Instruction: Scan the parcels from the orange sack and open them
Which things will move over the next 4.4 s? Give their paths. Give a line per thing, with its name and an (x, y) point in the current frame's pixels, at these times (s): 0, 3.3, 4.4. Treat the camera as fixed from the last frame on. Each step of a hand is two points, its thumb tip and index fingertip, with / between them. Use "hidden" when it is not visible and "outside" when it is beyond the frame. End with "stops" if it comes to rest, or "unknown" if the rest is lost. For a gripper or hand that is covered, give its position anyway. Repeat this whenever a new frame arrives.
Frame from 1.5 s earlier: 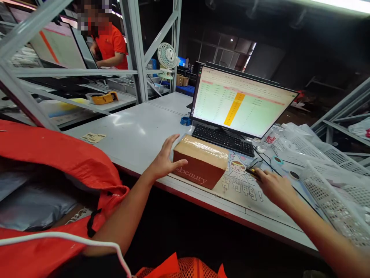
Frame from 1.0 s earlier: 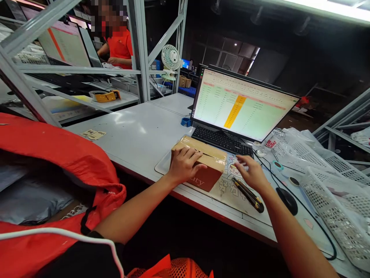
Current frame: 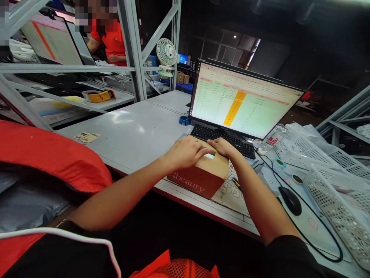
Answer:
white and pale blue product box with round picture: hidden (202, 157) (229, 197)
grey barcode scanner: hidden (273, 183) (265, 160)
left hand: (209, 149)/(200, 150) (187, 157)/(201, 159) (204, 192)/(218, 192)
right hand: (207, 140)/(211, 151) outside (262, 173)/(260, 170)

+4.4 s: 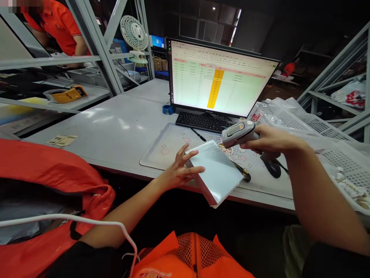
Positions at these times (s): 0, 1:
white and pale blue product box with round picture: (214, 172) (176, 141)
left hand: (192, 172)/(202, 169) (168, 153)/(159, 140)

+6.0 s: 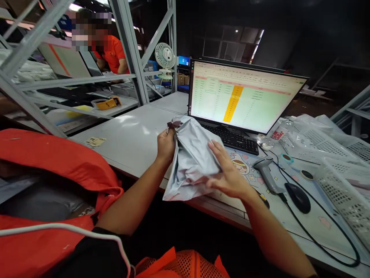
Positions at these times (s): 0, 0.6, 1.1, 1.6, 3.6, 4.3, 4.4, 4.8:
yellow and black utility knife: (263, 200) (263, 200) (263, 200) (263, 200) (263, 200) (238, 168) (214, 155) (186, 148)
grey barcode scanner: (268, 175) (268, 175) (265, 169) (262, 162) hidden hidden hidden (253, 174)
grey plastic mailer bag: (193, 161) (203, 171) (207, 174) (209, 177) hidden (191, 165) stops
left hand: (176, 120)/(178, 132) (191, 154)/(191, 140) (217, 208)/(218, 188) (216, 212)/(230, 200) unknown
right hand: (201, 185)/(207, 144) (225, 158)/(225, 157) (261, 177)/(270, 176) (266, 182)/(276, 181) (235, 153)/(241, 143) (241, 169)/(237, 161) (221, 155)/(217, 146) (201, 152)/(196, 153)

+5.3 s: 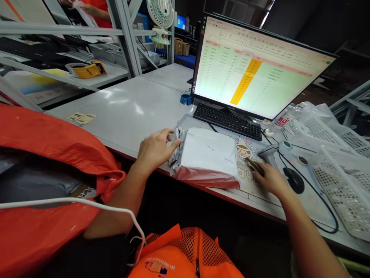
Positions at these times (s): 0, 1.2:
yellow and black utility knife: (255, 167) (260, 179)
grey plastic mailer bag: (207, 158) (196, 160)
left hand: (183, 144)/(178, 138) (162, 178)/(180, 181)
right hand: (255, 170)/(254, 163) (200, 153)/(200, 149)

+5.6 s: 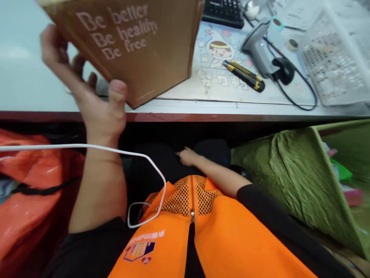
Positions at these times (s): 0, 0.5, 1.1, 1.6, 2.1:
cardboard box printed 'Be better': hidden hidden (149, 28) (147, 20) outside
pale blue product box with black logo: hidden hidden hidden (161, 16) outside

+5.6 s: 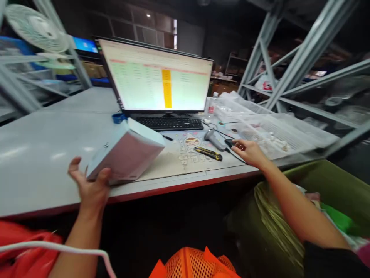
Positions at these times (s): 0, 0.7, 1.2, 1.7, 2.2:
grey barcode scanner: (214, 140) (206, 138) (193, 167) (210, 137) (213, 140)
pale blue product box with black logo: hidden (156, 153) (162, 151) (146, 154) (144, 155)
right hand: (234, 148)/(233, 143) (208, 147)/(213, 149) (200, 172)/(195, 168) (209, 142)/(213, 138) (181, 133)/(185, 127)

